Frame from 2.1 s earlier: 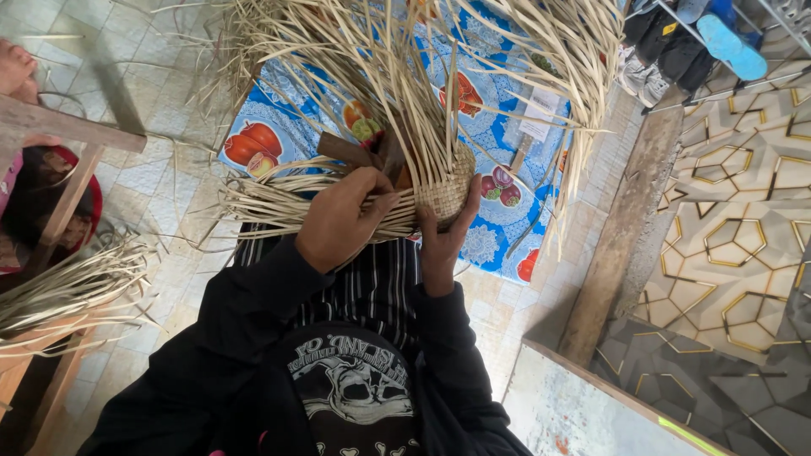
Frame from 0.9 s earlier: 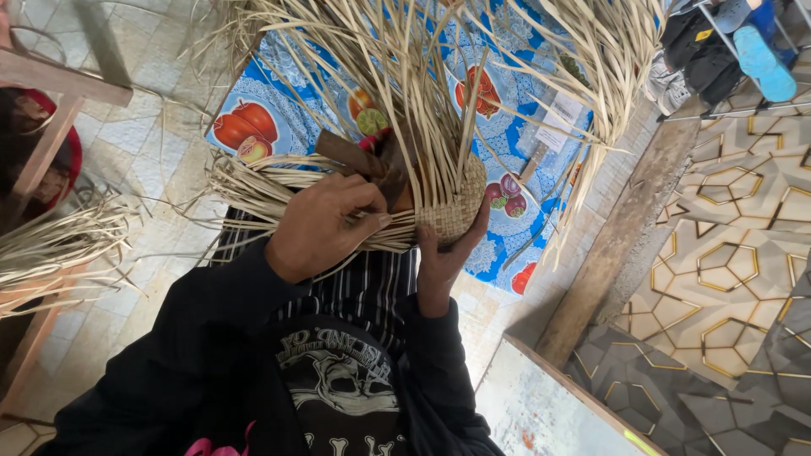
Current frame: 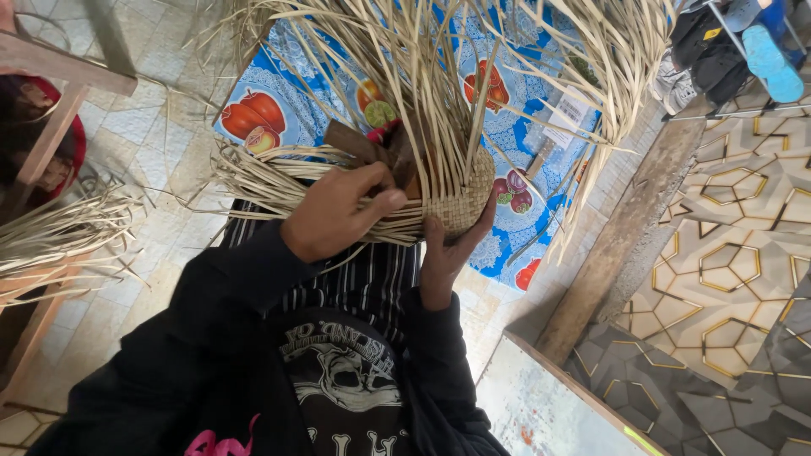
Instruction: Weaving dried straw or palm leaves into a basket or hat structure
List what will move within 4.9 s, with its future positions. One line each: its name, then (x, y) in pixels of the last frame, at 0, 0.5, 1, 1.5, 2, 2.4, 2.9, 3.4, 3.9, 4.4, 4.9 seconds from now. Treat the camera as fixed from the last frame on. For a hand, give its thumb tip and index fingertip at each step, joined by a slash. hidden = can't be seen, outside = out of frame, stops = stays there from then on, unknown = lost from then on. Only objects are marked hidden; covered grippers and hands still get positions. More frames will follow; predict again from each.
left hand: (403, 187)/(395, 197) (414, 186)/(392, 203) (400, 165)/(384, 205) stops
right hand: (431, 216)/(502, 191) (434, 217)/(503, 193) (431, 218)/(500, 194) (483, 197)/(494, 185) (487, 186)/(512, 159) (463, 164)/(455, 157) (468, 160)/(485, 154) (427, 263)/(465, 256) (428, 242)/(433, 255) (449, 214)/(448, 195) (425, 226)/(421, 224)

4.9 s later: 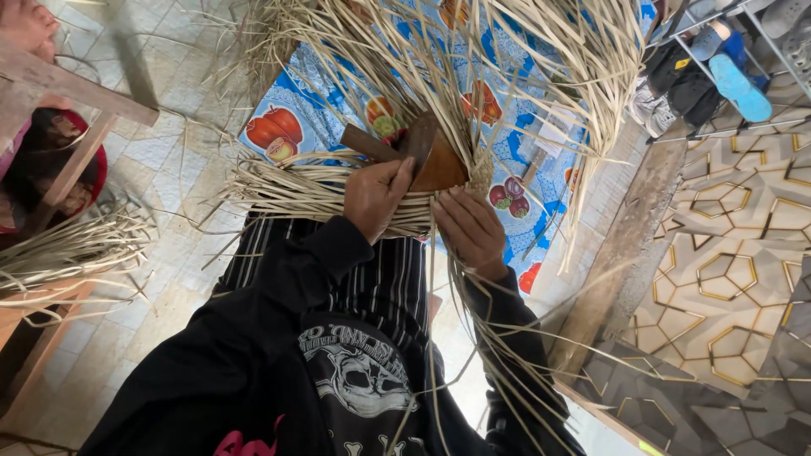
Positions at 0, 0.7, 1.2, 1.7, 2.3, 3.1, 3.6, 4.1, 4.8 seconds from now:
partly woven straw basket on wooden mold: (441, 185) (443, 185) (445, 185) (445, 187) (450, 186) (455, 184) stops
left hand: (407, 159)/(398, 194) (418, 170)/(398, 195) (429, 185)/(394, 195) (434, 186)/(423, 145) (444, 186)/(438, 176) (449, 183)/(458, 172) (452, 179)/(459, 175) (455, 180)/(463, 170) (463, 175)/(464, 177)
right hand: (432, 210)/(428, 207) (438, 199)/(435, 180) (437, 208)/(439, 198) (446, 187)/(443, 179) (453, 230)/(446, 205) (460, 204)/(456, 192) (470, 214)/(463, 196) (474, 190)/(481, 178) (466, 186)/(473, 193)

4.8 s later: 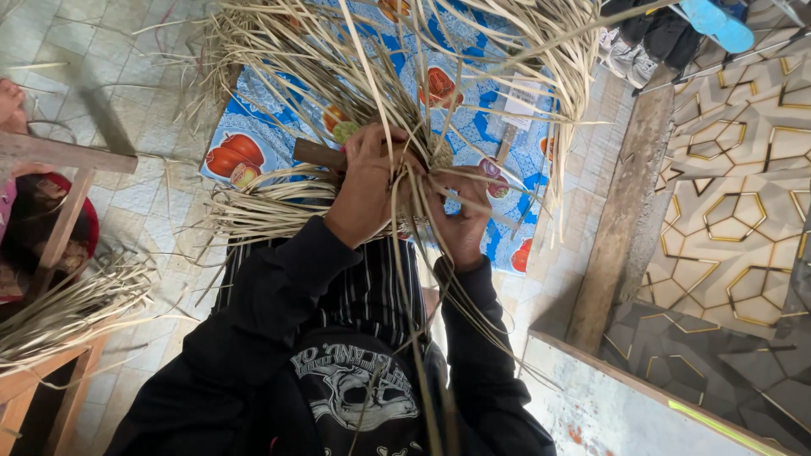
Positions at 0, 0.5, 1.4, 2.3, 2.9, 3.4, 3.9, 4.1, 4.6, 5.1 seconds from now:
left hand: (418, 168)/(419, 170) (417, 168)/(407, 164) (331, 43)/(338, 62) (399, 189)/(397, 188) (280, 199)/(282, 193) (345, 186)/(339, 175) (373, 186)/(357, 193) (373, 189)/(358, 194) (366, 183)/(361, 190) (363, 184)/(362, 192)
right hand: (423, 179)/(430, 184) (412, 233)/(414, 217) (479, 276)/(501, 275) (432, 181)/(437, 168) (405, 196)/(412, 172) (386, 212)/(397, 177) (420, 205)/(427, 190) (425, 198)/(435, 198) (431, 201)/(437, 203) (452, 217)/(461, 202)

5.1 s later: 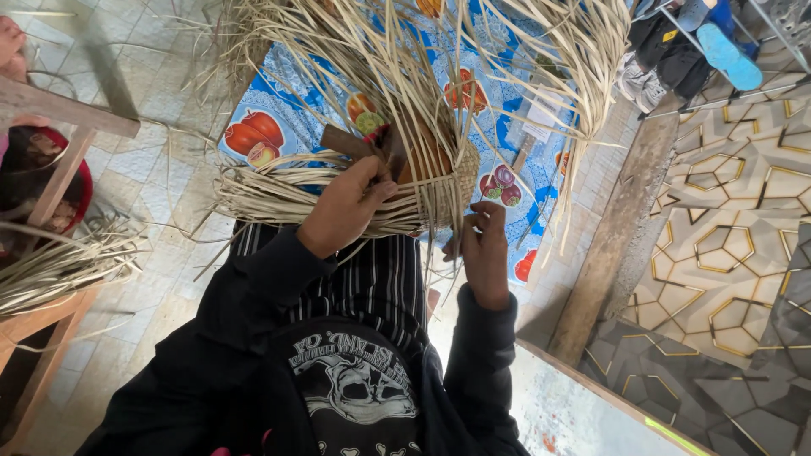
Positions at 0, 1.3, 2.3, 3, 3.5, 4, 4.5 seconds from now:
left hand: (390, 178)/(387, 186) (392, 178)/(387, 189) (395, 180)/(389, 186) (403, 185)/(387, 186) (392, 199)/(379, 191) (389, 194)/(380, 194) (387, 195)/(378, 194)
right hand: (469, 221)/(479, 206) (469, 173)/(489, 134) (449, 190)/(476, 154) (439, 207)/(469, 178) (415, 215)/(465, 162) (478, 192)/(486, 151) (479, 188)/(482, 152)

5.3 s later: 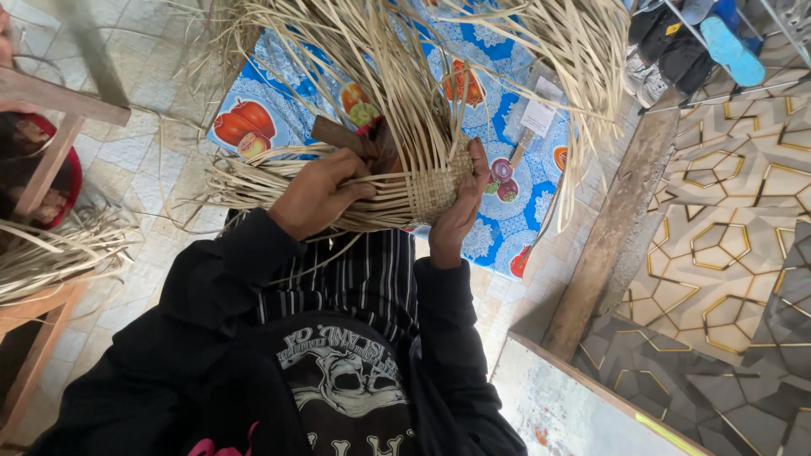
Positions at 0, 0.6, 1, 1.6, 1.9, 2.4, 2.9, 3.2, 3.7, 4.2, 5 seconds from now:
left hand: (374, 183)/(367, 183) (378, 181)/(374, 174) (387, 190)/(374, 185) (373, 183)/(367, 181) (386, 191)/(383, 169) (392, 177)/(380, 181) (383, 171)/(376, 177) (380, 170)/(375, 172) (382, 168)/(378, 170) (383, 171)/(380, 172) (385, 181)/(380, 177)
right hand: (474, 180)/(478, 148) (478, 182)/(478, 146) (475, 179)/(473, 145) (476, 178)/(472, 146) (475, 179)/(473, 146) (474, 178)/(471, 146) (476, 179)/(472, 146) (475, 178)/(474, 147) (412, 184)/(483, 149) (414, 196)/(473, 160) (461, 188)/(487, 156)

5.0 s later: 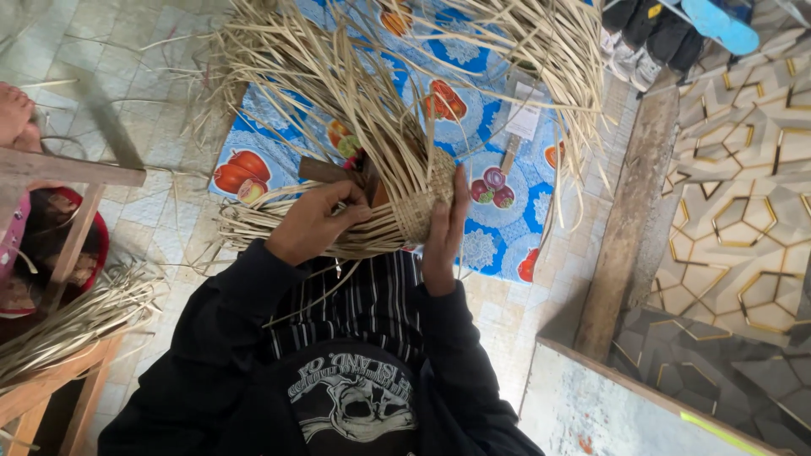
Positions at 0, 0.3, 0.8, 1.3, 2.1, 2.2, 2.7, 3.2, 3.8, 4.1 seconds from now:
partly woven straw basket on wooden mold: (411, 203) (397, 190) (394, 200) (405, 199) (404, 196) (406, 196) stops
left hand: (369, 207)/(365, 204) (373, 204)/(369, 200) (365, 198)/(365, 202) (367, 196)/(366, 201) (366, 196)/(364, 201) (369, 199)/(365, 201) (387, 199)/(377, 172) (390, 200)/(390, 181) (392, 197)/(396, 179) (394, 196)/(400, 185)
right hand: (442, 204)/(462, 170) (370, 181)/(417, 147) (400, 137)/(404, 133) (396, 294)/(416, 270) (393, 220)/(391, 205) (396, 228)/(388, 212) (404, 226)/(390, 212) (407, 218)/(388, 196) (415, 216)/(403, 206) (422, 191)/(411, 187)

